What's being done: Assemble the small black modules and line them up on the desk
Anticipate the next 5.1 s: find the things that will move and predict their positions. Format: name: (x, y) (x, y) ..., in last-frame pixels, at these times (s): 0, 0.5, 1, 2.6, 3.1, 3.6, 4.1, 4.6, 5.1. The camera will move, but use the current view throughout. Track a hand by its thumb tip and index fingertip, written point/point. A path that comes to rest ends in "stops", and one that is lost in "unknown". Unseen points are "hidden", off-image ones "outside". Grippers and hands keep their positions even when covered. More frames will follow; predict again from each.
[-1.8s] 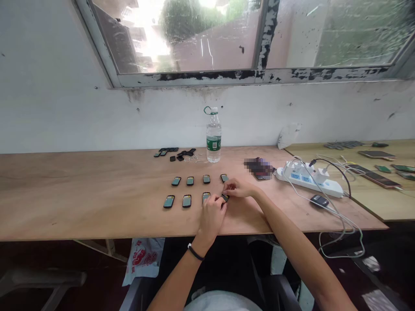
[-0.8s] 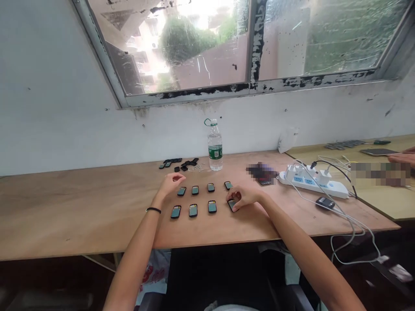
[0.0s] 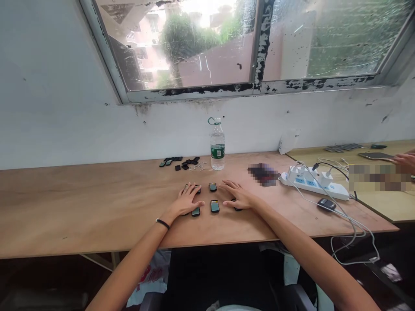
small black module: (198, 190) (206, 190) (214, 189) hidden hidden hidden (211, 188) stops
small black module: (230, 186) (231, 185) (232, 183) (209, 192) stops
small black module: (182, 214) (193, 210) (204, 207) stops
small black module: (196, 212) (220, 209) stops
left hand: (205, 203)/(201, 187) (228, 198)/(220, 184) (208, 207)/(212, 184) (203, 190)/(197, 189) (204, 193)/(197, 192) (206, 186)/(199, 188) (219, 194)/(213, 193) stops
right hand: (223, 205)/(218, 187) (224, 209)/(219, 185) (239, 209)/(229, 186) unknown

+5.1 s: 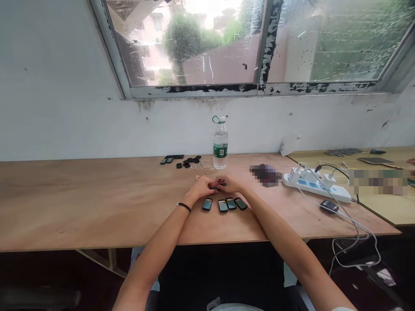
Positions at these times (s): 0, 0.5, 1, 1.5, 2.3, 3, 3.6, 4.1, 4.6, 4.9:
small black module: (222, 183) (223, 184) (224, 184) (225, 184) (225, 184) (225, 184) (231, 183) stops
left hand: (218, 192)/(212, 192) (222, 192)/(214, 192) (210, 176)/(209, 178) (198, 170)/(198, 172) unknown
right hand: (217, 188)/(216, 187) (218, 180)/(217, 181) (204, 185)/(205, 186) (185, 207)/(188, 209) (186, 198)/(185, 199) (224, 179)/(217, 179) (225, 187)/(222, 187) (225, 189)/(224, 185) (224, 189)/(225, 184) (223, 186)/(221, 185)

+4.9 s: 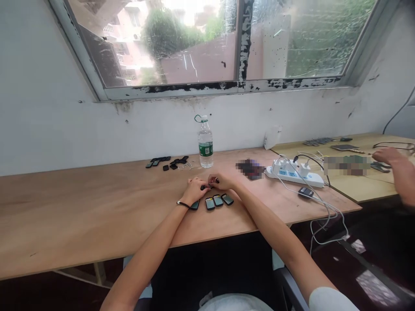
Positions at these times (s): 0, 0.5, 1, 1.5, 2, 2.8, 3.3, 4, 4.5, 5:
small black module: hidden hidden (201, 184) (192, 187) stops
left hand: (209, 188)/(209, 189) (210, 188)/(211, 188) (209, 183)/(210, 183) (224, 190)/(220, 187) (222, 189)/(220, 188) (221, 191)/(219, 188) (220, 185)/(219, 185) (200, 207)/(198, 205) (190, 213)/(193, 214) (194, 213)/(194, 213)
right hand: (211, 185)/(209, 184) (211, 179)/(208, 180) (223, 178)/(216, 177) (223, 186)/(221, 184) (222, 189)/(222, 184) (220, 180)/(219, 180) (223, 177)/(219, 178) (211, 188)/(205, 190) (200, 208)/(195, 206) (196, 210)/(194, 206)

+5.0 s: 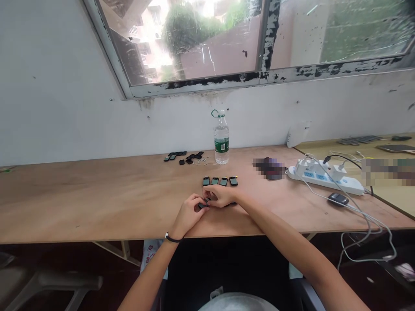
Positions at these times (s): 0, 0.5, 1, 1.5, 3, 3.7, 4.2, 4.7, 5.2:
left hand: (208, 207)/(207, 207) (212, 210)/(206, 207) (210, 207)/(207, 209) (227, 207)/(222, 207) (221, 207)/(218, 208) (236, 213)/(232, 211) (234, 211)/(231, 213) (237, 211)/(231, 211) (234, 210)/(229, 212)
right hand: (210, 204)/(207, 200) (210, 193)/(207, 197) (216, 188)/(210, 190) (226, 203)/(222, 199) (218, 192)/(215, 195) (238, 204)/(233, 200) (237, 206)/(234, 199) (231, 201)/(229, 200) (228, 195)/(226, 196)

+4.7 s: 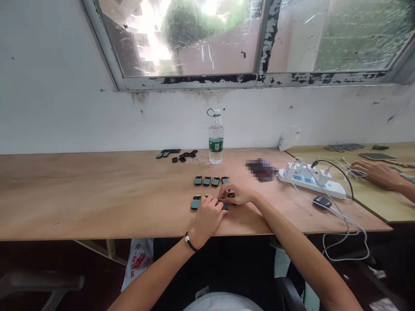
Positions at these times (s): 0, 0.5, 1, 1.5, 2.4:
small black module: (224, 206) (222, 204) (222, 202) (222, 202) (220, 197)
small black module: (231, 195) (231, 195) (231, 195) (233, 201) (232, 208)
left hand: (227, 211)/(221, 211) (224, 210)/(219, 212) (223, 208)/(223, 211) (223, 209)/(223, 211) (233, 215)/(231, 217)
right hand: (222, 202)/(220, 201) (219, 196)/(217, 196) (224, 190)/(220, 191) (238, 201)/(231, 196) (234, 215)/(236, 204)

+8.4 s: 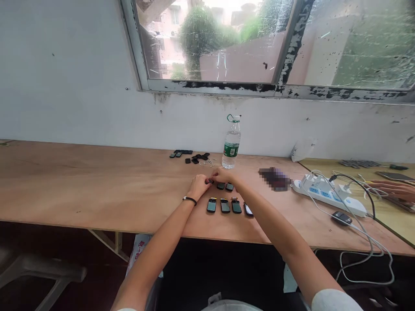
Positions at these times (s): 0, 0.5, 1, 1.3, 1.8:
left hand: (210, 185)/(208, 186) (212, 187)/(210, 186) (225, 189)/(222, 189) (220, 186)/(220, 187) (219, 185)/(218, 186)
right hand: (211, 179)/(214, 183) (226, 180)/(218, 180) (223, 185)/(223, 182) (222, 183)/(222, 179) (222, 177)/(222, 178)

